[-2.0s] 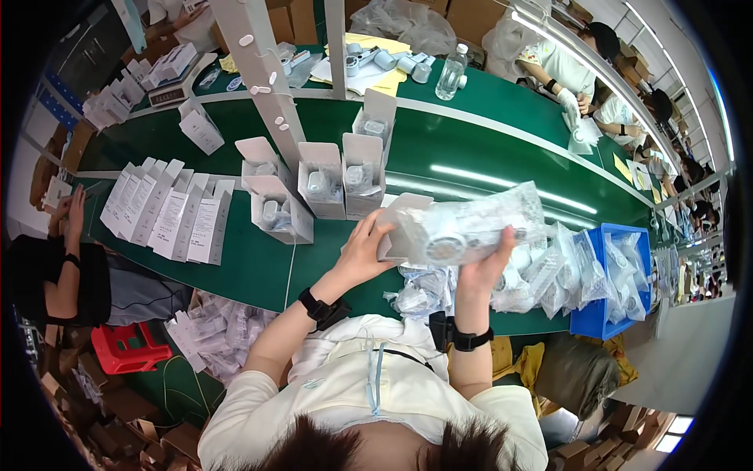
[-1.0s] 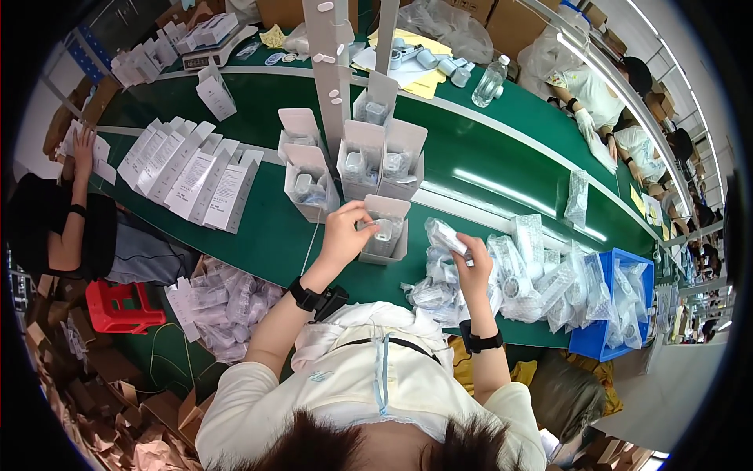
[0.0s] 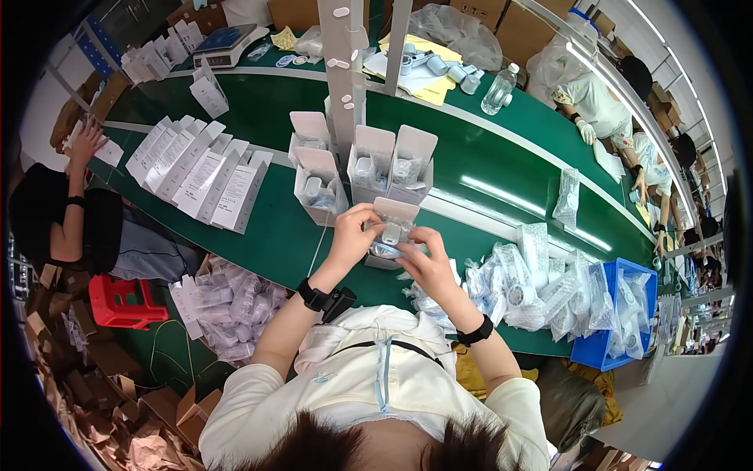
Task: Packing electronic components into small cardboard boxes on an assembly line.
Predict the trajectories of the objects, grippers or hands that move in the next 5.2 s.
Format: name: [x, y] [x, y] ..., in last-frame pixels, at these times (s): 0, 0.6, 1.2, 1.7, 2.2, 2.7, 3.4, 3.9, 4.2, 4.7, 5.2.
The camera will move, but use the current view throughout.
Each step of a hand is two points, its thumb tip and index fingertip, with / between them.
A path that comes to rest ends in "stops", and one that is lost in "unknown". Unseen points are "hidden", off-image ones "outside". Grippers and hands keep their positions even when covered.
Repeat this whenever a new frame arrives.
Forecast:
white cardboard box: [389, 233] [374, 204] [364, 195] [361, 191] [361, 191] [363, 201] stops
white cardboard box: [241, 192] [241, 192] [241, 192] [241, 192] [241, 192] [281, 226] [292, 241] [292, 273] [283, 294] [403, 237] [366, 273]
bubble-wrapped device: [392, 233] [376, 205] hidden hidden hidden [368, 203] stops
bubble-wrapped device: [566, 198] [566, 198] [566, 198] [566, 198] [566, 198] [510, 170] [477, 206] [480, 229] [489, 252] [444, 253] [360, 294]
small bagged accessory: [388, 250] [383, 228] [357, 212] [369, 211] [365, 214] stops
left hand: [383, 228]/[377, 223] [366, 199]/[365, 193] [356, 232]/[358, 216] [376, 228]/[376, 216] [370, 224]/[373, 218] [282, 254]/[264, 222] [303, 272]/[279, 246] [302, 274]/[283, 250] [288, 325]/[276, 275] [396, 284]/[391, 251] [369, 298]/[344, 275]
right hand: [395, 268]/[398, 254] [396, 238]/[393, 228] [368, 232]/[366, 219] [392, 230]/[388, 210] [412, 226]/[406, 204] [501, 176]/[516, 163] [476, 198]/[489, 180] [505, 222]/[497, 208] [512, 246]/[513, 225] [471, 257]/[494, 251] [417, 275]/[425, 259]

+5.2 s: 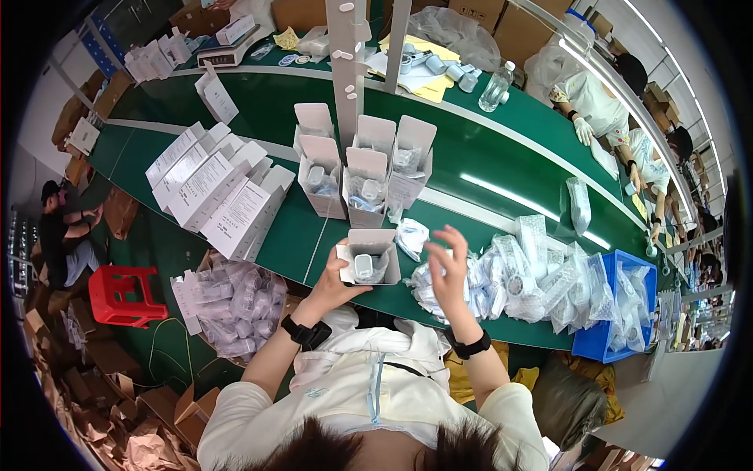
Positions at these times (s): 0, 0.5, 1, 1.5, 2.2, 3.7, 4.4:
white cardboard box: [366, 188] [366, 188] [366, 188] [366, 188] [366, 188] [359, 202] [497, 139]
white cardboard box: [369, 258] [354, 253] [347, 258] [348, 254] [355, 256] [380, 88] [380, 88]
bubble-wrapped device: [371, 191] [371, 191] [371, 191] [371, 191] [371, 191] [345, 217] [492, 153]
bubble-wrapped device: [366, 266] [341, 262] hidden hidden hidden hidden hidden
bubble-wrapped device: [578, 206] [578, 206] [578, 206] [578, 206] [578, 206] [509, 161] [582, 252]
small bagged accessory: [364, 204] [364, 204] [364, 204] [364, 204] [364, 204] [337, 231] hidden
small bagged accessory: [411, 238] [414, 239] [361, 272] [363, 258] [359, 260] hidden hidden
left hand: [371, 285]/[348, 260] [362, 274]/[354, 259] [354, 253]/[345, 248] [354, 254]/[347, 248] [351, 258]/[343, 252] [371, 239]/[327, 222] [487, 178]/[468, 152]
right hand: [420, 261]/[427, 244] [420, 239]/[422, 223] [381, 274]/[366, 267] [361, 290]/[363, 269] [365, 277]/[360, 255] [500, 171]/[512, 162] [582, 271]/[588, 248]

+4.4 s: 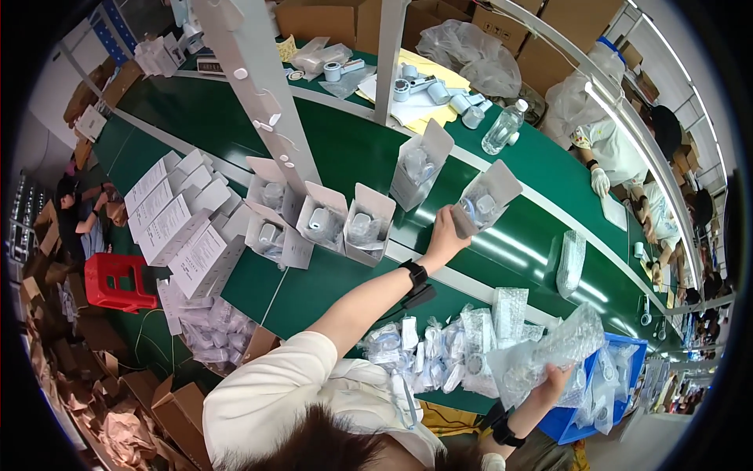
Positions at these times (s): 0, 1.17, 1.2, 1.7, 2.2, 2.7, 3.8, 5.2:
white cardboard box: [485, 200] [274, 285] stops
white cardboard box: hidden [263, 320] [282, 328] [345, 321] [347, 310] [307, 326] [323, 336] [476, 213]
white cardboard box: hidden hidden hidden hidden hidden [215, 269] [215, 269] [194, 290]
bubble-wrapped device: [551, 353] [330, 354] [328, 362] [432, 338] [388, 308] [312, 336] [330, 326] [499, 211]
bubble-wrapped device: [569, 263] [569, 263] [569, 263] [569, 263] [569, 263] [569, 263] [569, 263] [439, 208]
small bagged accessory: hidden hidden hidden hidden hidden [411, 333] [325, 340] hidden
left hand: [470, 238]/[452, 207] [267, 334]/[221, 295] [292, 348]/[252, 307] [346, 343]/[346, 293] [365, 327]/[337, 296] [324, 338]/[298, 298] [323, 312]/[316, 311] [198, 316]/[168, 272]
right hand: [547, 370]/[565, 338] [350, 364]/[386, 300] [341, 362]/[375, 298] [436, 346]/[470, 317] [381, 312]/[442, 318] [413, 319]/[428, 306] [326, 348]/[347, 314] [442, 201]/[463, 185]

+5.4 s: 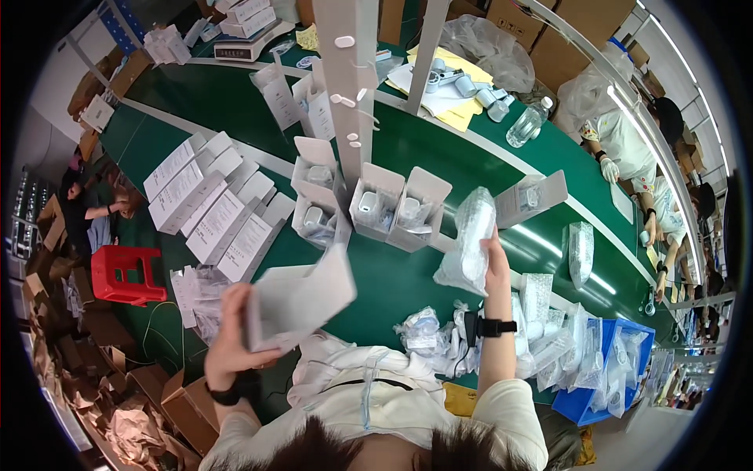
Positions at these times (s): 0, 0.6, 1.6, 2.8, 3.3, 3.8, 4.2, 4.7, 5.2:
white cardboard box: [299, 301] [414, 291] [414, 292] [397, 320] [410, 302] [562, 195] [536, 155] stops
white cardboard box: [320, 217] [320, 217] [320, 217] [320, 217] [320, 217] [312, 227] [336, 285] [492, 220] [561, 182]
bubble-wrapped device: [468, 240] [438, 324] [416, 356] hidden [406, 314] hidden hidden hidden hidden
bubble-wrapped device: [580, 253] [580, 253] [580, 253] [580, 253] [580, 253] [580, 253] [580, 253] [469, 306] [466, 300]
left hand: [282, 355]/[246, 284] [397, 313]/[397, 272] [414, 313]/[392, 276] [396, 282]/[393, 276] [313, 251]/[272, 219] [323, 259]/[308, 242] [332, 299]/[326, 279] [461, 273]/[463, 248] [433, 235]/[446, 216]
right hand: [481, 242]/[485, 218] [453, 303]/[474, 269] [423, 320]/[430, 304] [407, 316]/[407, 301] [402, 310]/[430, 268] [545, 200]/[568, 201] [490, 205]/[505, 183] [481, 327]/[480, 294] [520, 217]/[546, 210]

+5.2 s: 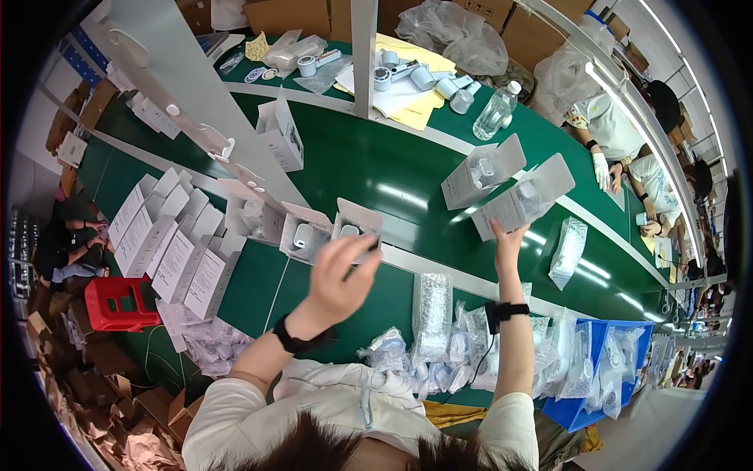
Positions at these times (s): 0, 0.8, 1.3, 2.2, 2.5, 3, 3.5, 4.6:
white cardboard box: [524, 198] [429, 210] stops
white cardboard box: [252, 212] [252, 212] [252, 212] [252, 212] [257, 222] [516, 264] [516, 228] [389, 246]
pair of white cardboard boxes: [329, 233] [374, 255] [517, 270] [481, 237] stops
white cardboard box: hidden hidden hidden [210, 282] [210, 282] [210, 282] [210, 282] [322, 316]
bubble-wrapped device: [567, 253] [552, 243] [581, 284] [515, 342] [508, 349] [517, 358] [480, 356] [404, 298]
left hand: [372, 267]/[379, 250] [348, 243]/[347, 247] [518, 235]/[512, 231] [281, 241]/[234, 226] [282, 234]/[225, 218] [489, 288]/[491, 230] [479, 274]/[484, 238] [329, 324]/[325, 275]
right hand: [491, 220]/[522, 209] [534, 247]/[554, 232] [581, 294]/[583, 270] [528, 347]/[534, 324] [521, 350]/[527, 326] [517, 371]/[530, 346] [475, 370]/[496, 335] [404, 279]/[428, 250]

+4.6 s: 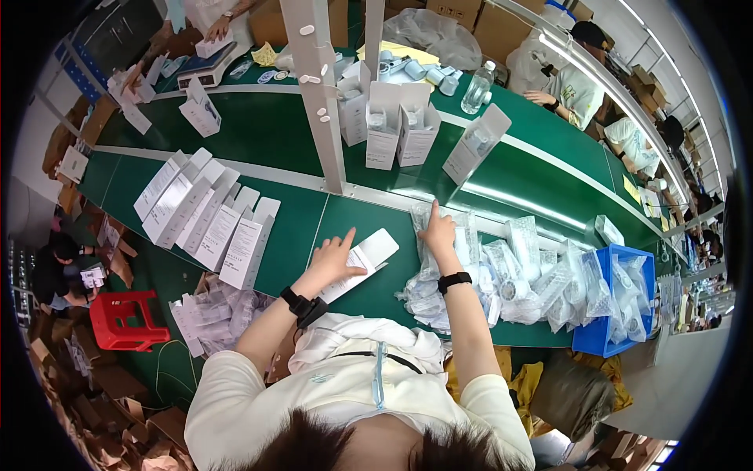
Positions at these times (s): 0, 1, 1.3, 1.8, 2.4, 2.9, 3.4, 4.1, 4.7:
white cardboard box: [358, 263] [395, 220] [388, 246] [390, 236] [379, 235] [380, 234] [381, 234] [444, 157] [422, 162]
white cardboard box: [248, 245] [248, 245] [248, 245] [248, 245] [248, 245] [248, 245] [248, 245] [256, 251] [342, 271]
bubble-wrapped device: [429, 235] [401, 217] [386, 254] [390, 243] hidden hidden hidden [444, 163] [422, 164]
bubble-wrapped device: [608, 231] [608, 231] [608, 231] [608, 231] [608, 231] [608, 231] [608, 231] [608, 231] [541, 213]
small bagged accessory: hidden hidden hidden [411, 290] [378, 241] [373, 249] [374, 251] [443, 171] [420, 177]
left hand: [362, 277]/[353, 232] [405, 251]/[373, 221] [386, 272]/[359, 240] [391, 261]/[376, 227] [372, 231]/[368, 226] [371, 230]/[366, 226] [366, 230]/[362, 218] [267, 262]/[255, 229] [341, 279]/[323, 237]
right hand: [422, 234]/[439, 205] [404, 232]/[426, 207] [398, 263]/[393, 236] [414, 292]/[410, 274] [389, 255]/[377, 242] [390, 262]/[376, 255] [384, 271]/[381, 249] [437, 182]/[466, 150] [537, 210]/[539, 204]

